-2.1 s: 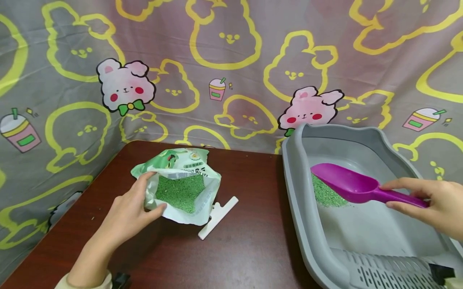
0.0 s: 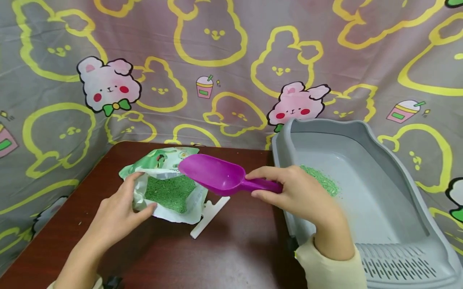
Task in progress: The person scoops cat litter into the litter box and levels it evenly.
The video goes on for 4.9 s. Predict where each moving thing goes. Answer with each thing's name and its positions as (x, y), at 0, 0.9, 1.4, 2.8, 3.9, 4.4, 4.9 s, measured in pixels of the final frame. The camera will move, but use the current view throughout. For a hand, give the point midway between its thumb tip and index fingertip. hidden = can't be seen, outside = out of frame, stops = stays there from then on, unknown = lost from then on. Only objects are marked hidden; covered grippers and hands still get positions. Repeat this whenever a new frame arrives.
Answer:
purple plastic scoop: (224, 177) (193, 197) (192, 198) (179, 196) (178, 195) (180, 197) (183, 198)
right hand: (250, 190) (214, 206) (209, 208) (190, 204) (187, 203) (195, 206) (202, 207)

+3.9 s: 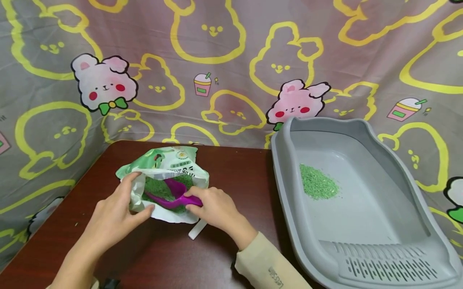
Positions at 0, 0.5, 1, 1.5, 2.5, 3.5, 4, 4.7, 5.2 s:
purple plastic scoop: (175, 196) (178, 198) (180, 199) (181, 201) (184, 196) (186, 174) (210, 163) (252, 149) (291, 150)
right hand: (184, 203) (193, 207) (200, 208) (204, 211) (209, 209) (215, 189) (237, 180) (279, 167) (316, 169)

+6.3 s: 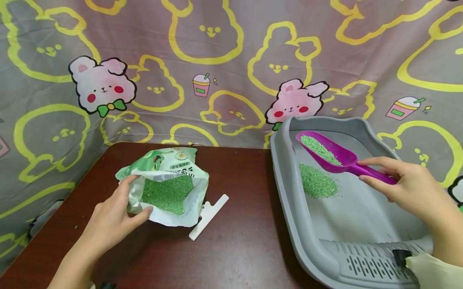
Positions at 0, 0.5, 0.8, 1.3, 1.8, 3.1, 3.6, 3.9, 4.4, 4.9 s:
purple plastic scoop: (339, 158) (350, 162) (349, 165) (351, 170) (355, 176) (371, 184) (369, 184) (367, 184) (364, 184) (357, 174)
right hand: (362, 172) (371, 174) (370, 175) (370, 178) (373, 183) (390, 190) unknown

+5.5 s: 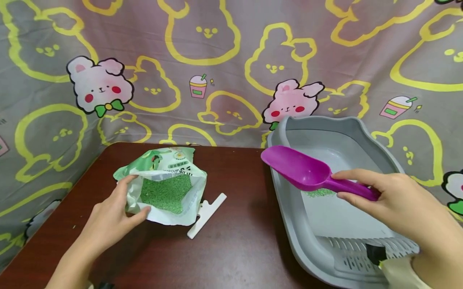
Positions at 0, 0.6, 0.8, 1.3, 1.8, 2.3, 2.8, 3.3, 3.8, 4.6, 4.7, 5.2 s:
purple plastic scoop: (310, 173) (252, 180) (232, 186) (202, 201) (195, 196) (193, 195) (185, 195) (177, 194) (180, 196) (182, 200) (182, 200) (185, 197)
right hand: (336, 191) (278, 195) (258, 201) (223, 211) (213, 207) (209, 205) (197, 204) (189, 201) (192, 203) (204, 211) (205, 211) (210, 210)

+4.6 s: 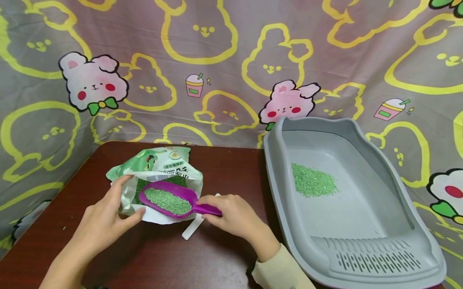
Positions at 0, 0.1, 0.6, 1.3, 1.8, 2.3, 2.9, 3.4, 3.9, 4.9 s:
purple plastic scoop: (177, 201) (177, 201) (180, 198) (188, 191) (215, 170) (249, 154) (279, 152) (304, 157) (335, 162) (341, 181)
right hand: (200, 212) (200, 212) (205, 211) (214, 203) (240, 186) (272, 171) (302, 168) (326, 174) (358, 179) (363, 190)

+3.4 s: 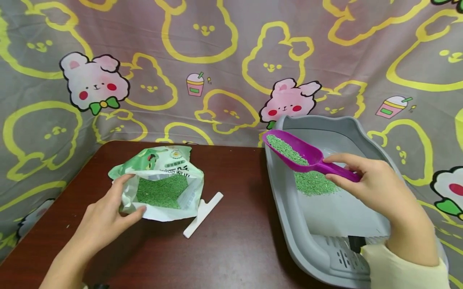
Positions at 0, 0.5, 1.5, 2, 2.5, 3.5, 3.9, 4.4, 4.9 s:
purple plastic scoop: (304, 156) (336, 161) (342, 179) (341, 187) (343, 191) (352, 182) (343, 168) (293, 153) (248, 138)
right hand: (326, 173) (359, 177) (364, 188) (360, 193) (360, 196) (376, 190) (373, 180) (317, 166) (267, 154)

